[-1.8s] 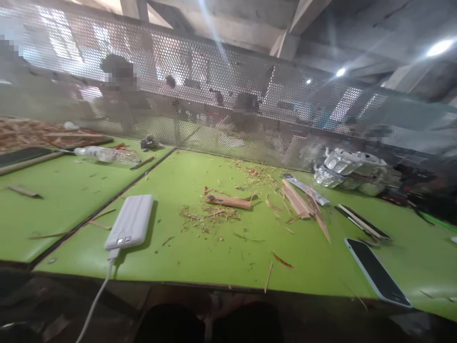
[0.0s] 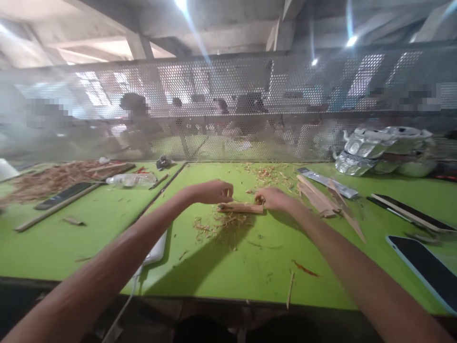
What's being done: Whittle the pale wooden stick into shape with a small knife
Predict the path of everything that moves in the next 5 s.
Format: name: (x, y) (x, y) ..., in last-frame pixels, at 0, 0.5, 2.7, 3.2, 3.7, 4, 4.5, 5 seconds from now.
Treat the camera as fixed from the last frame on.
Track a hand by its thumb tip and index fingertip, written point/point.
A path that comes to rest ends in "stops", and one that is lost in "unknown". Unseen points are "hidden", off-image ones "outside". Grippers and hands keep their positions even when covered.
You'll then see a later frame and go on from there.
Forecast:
pale wooden stick: (241, 208) (245, 193) hidden (242, 188) (241, 184) (240, 181) (239, 181) (244, 184)
small knife: hidden (270, 188) (259, 186) (261, 185) (282, 175) (258, 186) (250, 192) (250, 189)
left hand: (231, 200)/(229, 201) (239, 197)/(238, 198) unknown
right hand: (266, 204)/(256, 204) (275, 186)/(267, 185) (261, 188)/(258, 190) (265, 186)/(263, 188) (285, 177)/(282, 182) (260, 188)/(258, 192) (252, 194)/(251, 195) (255, 192)/(253, 190)

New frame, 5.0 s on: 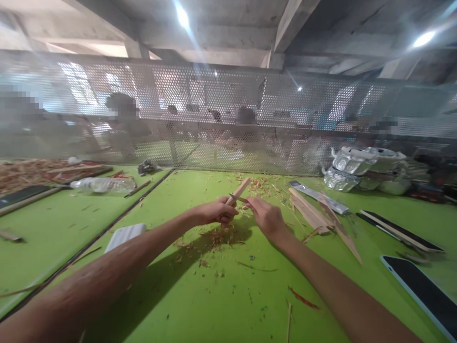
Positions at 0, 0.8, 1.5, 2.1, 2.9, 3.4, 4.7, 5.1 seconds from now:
small knife: (243, 200) (263, 188) (272, 187) (256, 193) (257, 194) (255, 194) (272, 193) (250, 198)
left hand: (240, 217)/(230, 206) (238, 206)/(231, 205) (241, 213)/(235, 208) (236, 209)/(231, 206) (229, 212)/(229, 207) (227, 214)/(227, 208) (223, 201)/(228, 200) (226, 208)/(225, 205)
right hand: (248, 204)/(245, 201) (265, 192)/(261, 191) (275, 190)/(270, 187) (260, 196)/(255, 194) (263, 196)/(261, 198) (266, 197)/(263, 200) (274, 194)/(272, 200) (255, 201)/(250, 202)

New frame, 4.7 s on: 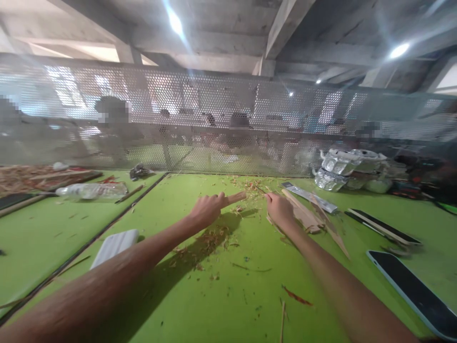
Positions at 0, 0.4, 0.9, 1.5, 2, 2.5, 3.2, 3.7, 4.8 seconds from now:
small knife: (266, 193) (244, 200) (252, 197) (261, 191) (247, 198) (271, 190) (243, 203) (251, 196) (257, 192)
left hand: (218, 203)/(223, 202) (221, 210)/(220, 207) (223, 214)/(223, 211) (223, 214)/(222, 210) (227, 212)/(222, 211) (230, 214)/(225, 212) (233, 212)/(227, 210) stops
right hand: (268, 195)/(265, 201) (249, 202)/(245, 203) (256, 199)/(254, 204) (265, 194)/(263, 195) (250, 201)/(246, 202) (271, 192)/(268, 194) (243, 204)/(242, 205) (253, 198)/(252, 199) (258, 194)/(255, 195)

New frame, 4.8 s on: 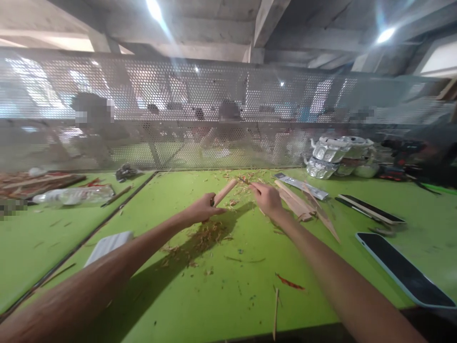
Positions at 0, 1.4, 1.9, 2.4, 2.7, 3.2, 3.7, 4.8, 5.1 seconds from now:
small knife: (249, 185) (238, 191) (244, 188) (272, 178) (251, 184) (241, 191) (243, 190) (249, 183) (245, 187)
right hand: (250, 186)/(248, 188) (242, 193)/(239, 194) (245, 190)/(244, 190) (270, 180)/(268, 186) (252, 186)/(249, 187) (244, 193)/(243, 191) (246, 192)/(245, 192) (252, 185)/(251, 189) (247, 189)/(246, 193)

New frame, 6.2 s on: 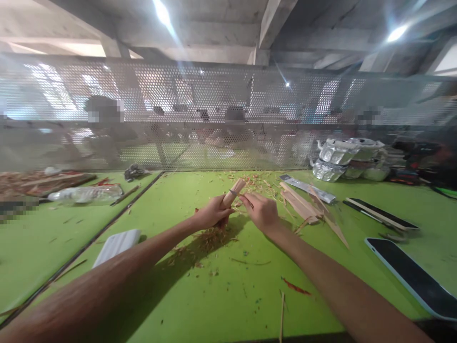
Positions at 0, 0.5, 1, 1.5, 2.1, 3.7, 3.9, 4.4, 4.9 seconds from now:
pale wooden stick: (230, 197) (233, 198) (230, 199) (223, 202) (213, 210) (230, 200) (230, 199) (224, 205) (222, 199)
small knife: (239, 196) (251, 189) (249, 192) (246, 193) (245, 195) (249, 191) (249, 191) (268, 184) (244, 193)
left hand: (236, 210)/(230, 208) (237, 212)/(231, 212) (235, 213)/(227, 214) (228, 215)/(215, 217) (207, 227)/(200, 222) (239, 211)/(225, 215) (240, 211)/(225, 215) (231, 219)/(212, 217) (233, 211)/(216, 213)
right hand: (241, 196)/(243, 200) (253, 189)/(254, 193) (252, 191)/(252, 195) (246, 194)/(248, 197) (249, 193)/(252, 200) (252, 192)/(249, 192) (252, 192)/(252, 194) (268, 190)/(265, 192) (246, 194)/(245, 196)

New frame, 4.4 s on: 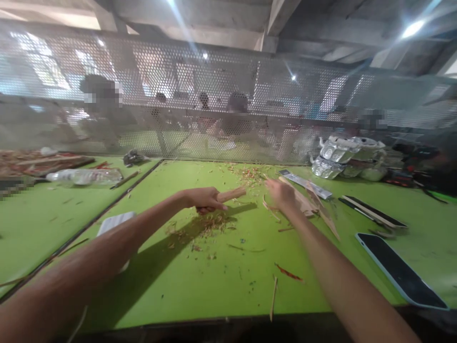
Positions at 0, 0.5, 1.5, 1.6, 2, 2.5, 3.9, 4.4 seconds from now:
pale wooden stick: (224, 196) (222, 190) (197, 195) (202, 197) (203, 208) (204, 207) (194, 190) (212, 216)
small knife: (267, 179) (243, 186) (252, 181) (244, 182) (232, 203) (230, 204) (222, 211) (269, 176)
left hand: (230, 210)/(211, 207) (233, 203)/(215, 204) (199, 216)/(184, 214) (204, 215)/(188, 216) (203, 225)/(191, 221) (204, 217)/(196, 215) (195, 172)/(191, 178) (223, 189)/(213, 195)
right hand: (267, 184)/(264, 187) (246, 188)/(244, 189) (255, 181)/(252, 185) (246, 184)/(244, 188) (230, 203)/(230, 207) (229, 201)/(237, 215) (222, 214)/(219, 216) (268, 177)/(268, 184)

